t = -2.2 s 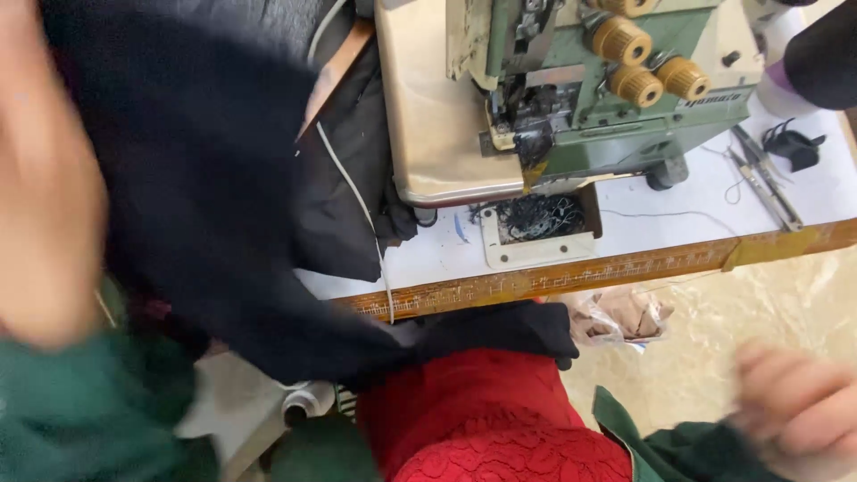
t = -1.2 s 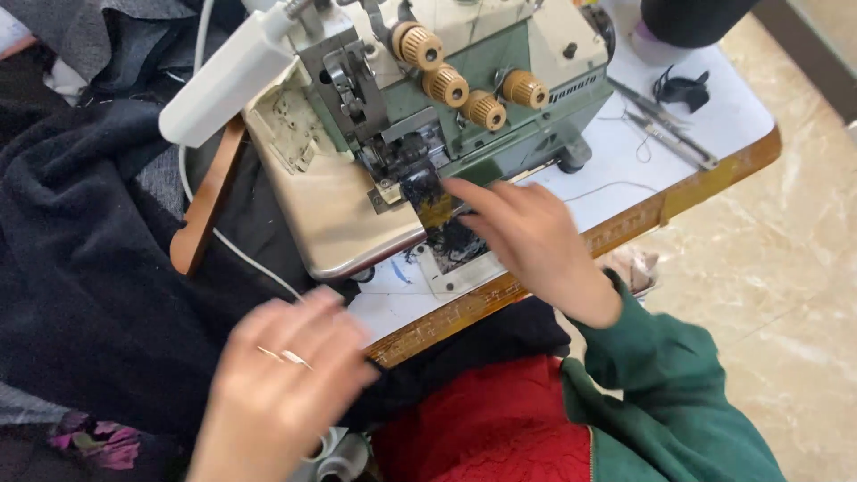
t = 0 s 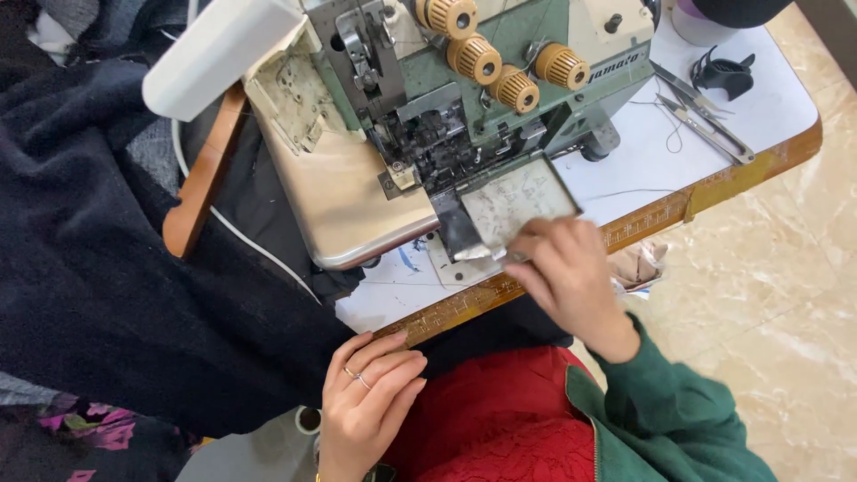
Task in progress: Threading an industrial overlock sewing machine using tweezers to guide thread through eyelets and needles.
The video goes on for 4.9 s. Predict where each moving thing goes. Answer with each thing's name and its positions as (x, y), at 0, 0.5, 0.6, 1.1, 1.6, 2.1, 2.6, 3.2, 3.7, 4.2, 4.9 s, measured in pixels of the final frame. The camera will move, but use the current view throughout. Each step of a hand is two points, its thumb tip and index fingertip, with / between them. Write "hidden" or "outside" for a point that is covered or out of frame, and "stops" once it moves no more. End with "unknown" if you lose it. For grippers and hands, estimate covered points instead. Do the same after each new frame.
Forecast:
black thread strand: hidden hidden hidden (475, 165) (482, 184) hidden hidden hidden hidden hidden hidden
left hand: (423, 372)/(424, 361) (431, 371)/(432, 359) (431, 371)/(434, 359) (427, 377)/(429, 364) (424, 377)/(425, 366) (446, 308)/(446, 290) (461, 204)/(481, 176) (467, 207)/(482, 189) (469, 192)/(479, 192) (454, 210)/(481, 191) (524, 326)/(527, 339)
right hand: (501, 268)/(512, 246) (529, 272)/(528, 252) (546, 250)/(542, 240) (467, 169)/(478, 171) (482, 185)/(488, 196) (503, 177)/(498, 182) (496, 196)/(490, 197) outside outside unknown

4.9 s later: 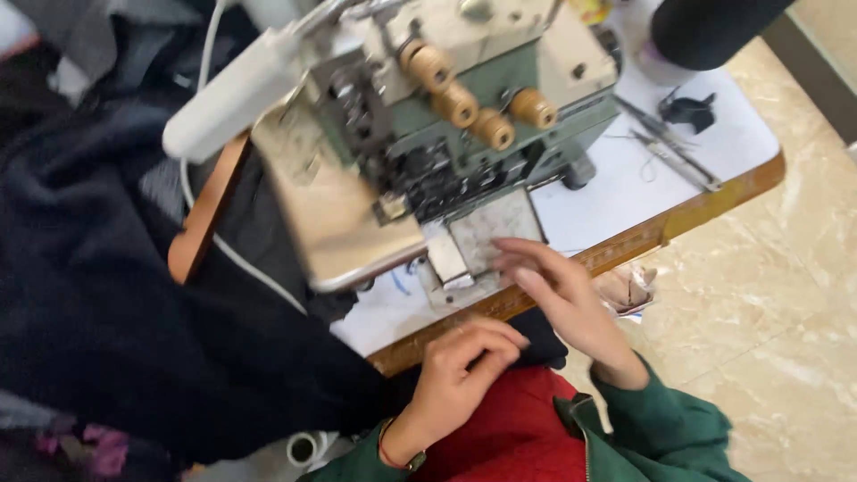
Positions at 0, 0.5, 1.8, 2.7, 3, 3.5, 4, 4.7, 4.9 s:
metal tweezers: (651, 123) (651, 123) (651, 123) (651, 123) (651, 123) (651, 123) (627, 115) (678, 75) (697, 155)
black thread strand: hidden hidden (519, 297) (482, 245) (473, 244) (458, 244) (462, 267) (436, 252) (440, 249)
left hand: (511, 345)/(516, 357) (454, 323)/(454, 281) (513, 306)/(515, 293) (476, 247)/(471, 291) (474, 253)/(471, 291) (452, 253)/(455, 295) (444, 258)/(453, 301) (430, 258)/(444, 300) (435, 255)/(441, 295)
right hand: (516, 269)/(495, 244) (475, 360)/(463, 365) (517, 297)/(519, 298) (564, 231)/(545, 267) (657, 181)/(657, 173) (657, 153)/(662, 144) (629, 124)/(648, 111) (671, 78)/(668, 77) (736, 140)/(725, 140)

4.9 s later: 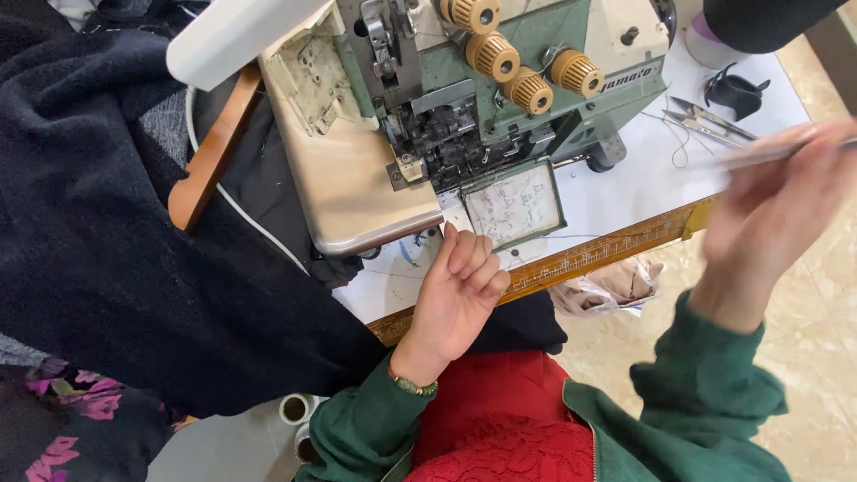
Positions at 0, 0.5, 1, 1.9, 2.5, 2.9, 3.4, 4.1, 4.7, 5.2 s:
metal tweezers: (777, 151) (578, 252) (582, 264) (602, 264) (570, 226) (533, 215) (517, 209) (510, 213) (506, 214) (517, 220)
black thread strand: (458, 222) (482, 233) (491, 249) (516, 236) (503, 185) (488, 176) hidden hidden hidden (478, 178)
left hand: (452, 227)/(454, 272) (455, 224)/(458, 273) (457, 220)/(466, 267) (459, 240)/(496, 231) (504, 246)/(481, 213) (505, 251)/(480, 216) (503, 258)/(479, 219) (504, 259)/(480, 221) (505, 260)/(481, 221) (502, 258)/(484, 227)
right hand: (819, 138)/(804, 136) (583, 247)/(585, 235) (541, 260)/(563, 248) (561, 240)/(582, 245) (539, 222)/(534, 227) (534, 264)/(505, 215) (518, 256)/(503, 214) (512, 262)/(503, 218) (494, 238)/(499, 218) (516, 236)/(510, 225)

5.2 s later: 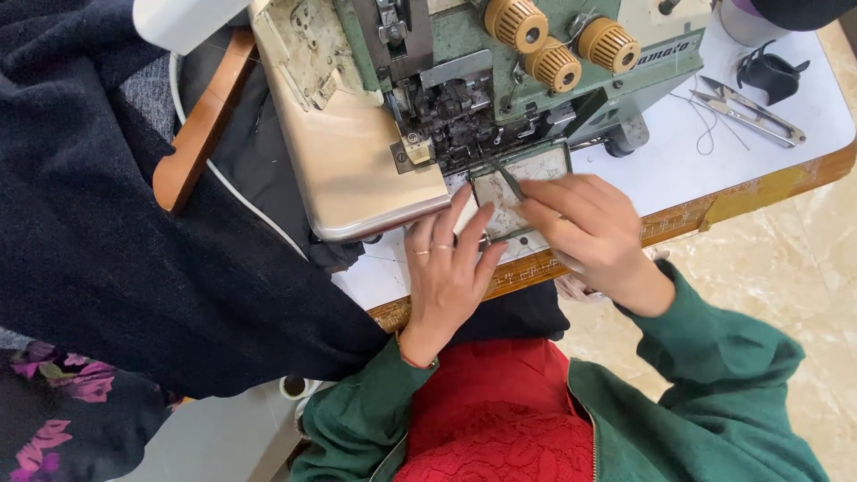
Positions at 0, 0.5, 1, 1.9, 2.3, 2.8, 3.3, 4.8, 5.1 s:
metal tweezers: (532, 206) (604, 239) (605, 239) (522, 198) (517, 195) (513, 196) (508, 196) (551, 195) (579, 194)
black thread strand: (486, 157) (532, 174) (530, 172) hidden hidden hidden hidden hidden (500, 160)
left hand: (508, 243)/(490, 210) (527, 212)/(497, 182) (519, 213)/(497, 170) (498, 271)/(485, 249) (498, 272)/(487, 249) (497, 270)/(487, 249) (499, 271)/(489, 250) (499, 268)/(490, 250) (494, 275)/(490, 261)
right hand: (525, 221)/(519, 209) (593, 240)/(610, 240) (581, 231)/(594, 234) (518, 233)/(512, 197) (503, 200)/(508, 196) (502, 198)/(508, 199) (496, 196)/(501, 198) (528, 192)/(533, 190) (559, 185)/(572, 186)

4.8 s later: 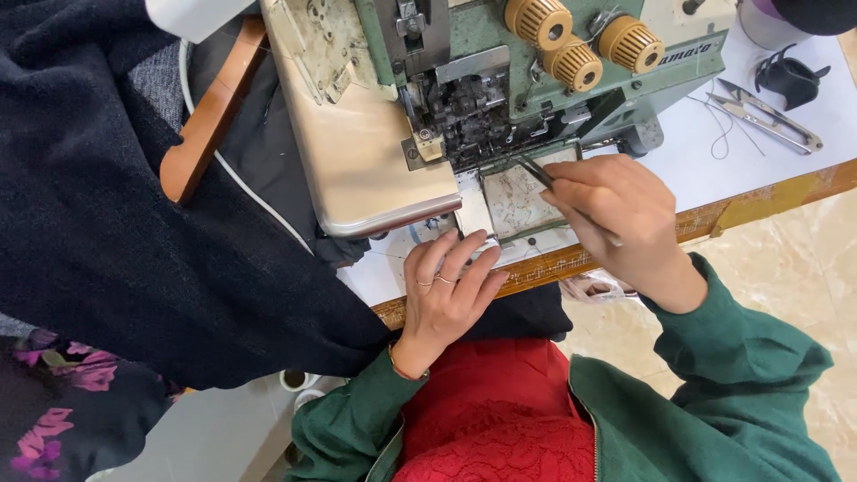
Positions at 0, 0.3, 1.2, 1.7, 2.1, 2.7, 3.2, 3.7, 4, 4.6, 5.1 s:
metal tweezers: (565, 197) (592, 196) (617, 187) (621, 191) (611, 186) (606, 181) (640, 203) (556, 237) (558, 232) (552, 200) (540, 199)
black thread strand: hidden (512, 159) (532, 161) (540, 170) (547, 165) (545, 161) (520, 168) (498, 177) (495, 181) (515, 152) (519, 152)
left hand: (507, 269)/(499, 250) (502, 276)/(499, 261) (487, 261)/(485, 251) (499, 219)/(490, 191) (509, 202)/(497, 175) (511, 169)/(502, 155) (499, 201)/(503, 193) (484, 207)/(489, 194) (481, 205)/(485, 190) (493, 194)/(476, 152) (496, 197)/(470, 156)
right hand: (542, 193)/(546, 191) (572, 187)/(586, 188) (607, 171)/(622, 177) (620, 182)/(627, 183) (616, 179)/(615, 183) (614, 175)/(612, 180) (619, 194)/(639, 199) (545, 230)/(540, 232) (545, 225)/(543, 227) (546, 211)/(538, 196) (526, 217)/(527, 197)

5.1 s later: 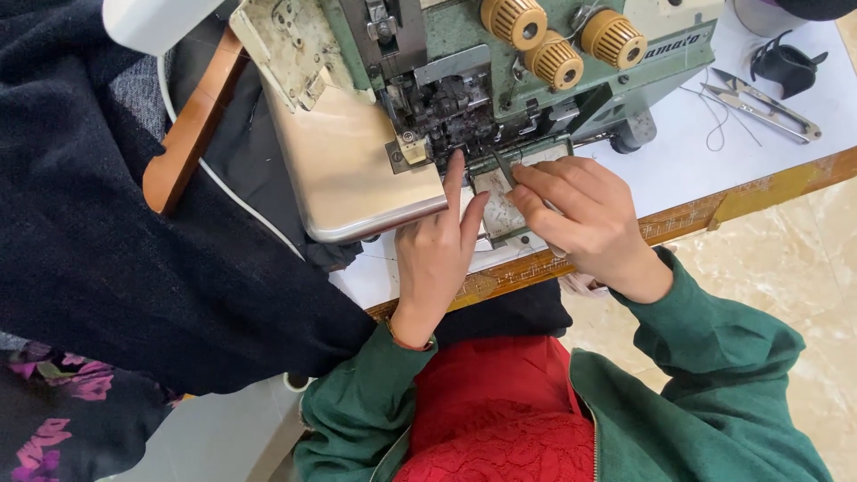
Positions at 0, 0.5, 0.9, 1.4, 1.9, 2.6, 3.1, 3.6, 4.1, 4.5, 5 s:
metal tweezers: (525, 198) (560, 202) (546, 200) (524, 195) (521, 195) (511, 194) (512, 197) (528, 205) (551, 195) (523, 203) (517, 201)
left hand: (484, 197)/(457, 156) (490, 199)/(472, 166) (507, 193)/(476, 156) (504, 193)/(472, 156) (502, 193)/(473, 157) (496, 194)/(473, 162) (497, 194)/(474, 164) (502, 192)/(474, 165) (500, 192)/(472, 166) (500, 191)/(472, 171) (500, 192)/(473, 173)
right hand: (511, 218)/(513, 197) (550, 193)/(546, 198) (534, 195)/(532, 196) (514, 194)/(515, 191) (509, 193)/(513, 193) (504, 198)/(504, 196) (499, 191)/(502, 194) (507, 193)/(514, 193) (538, 193)/(547, 187) (502, 202)/(507, 199) (504, 199)/(504, 201)

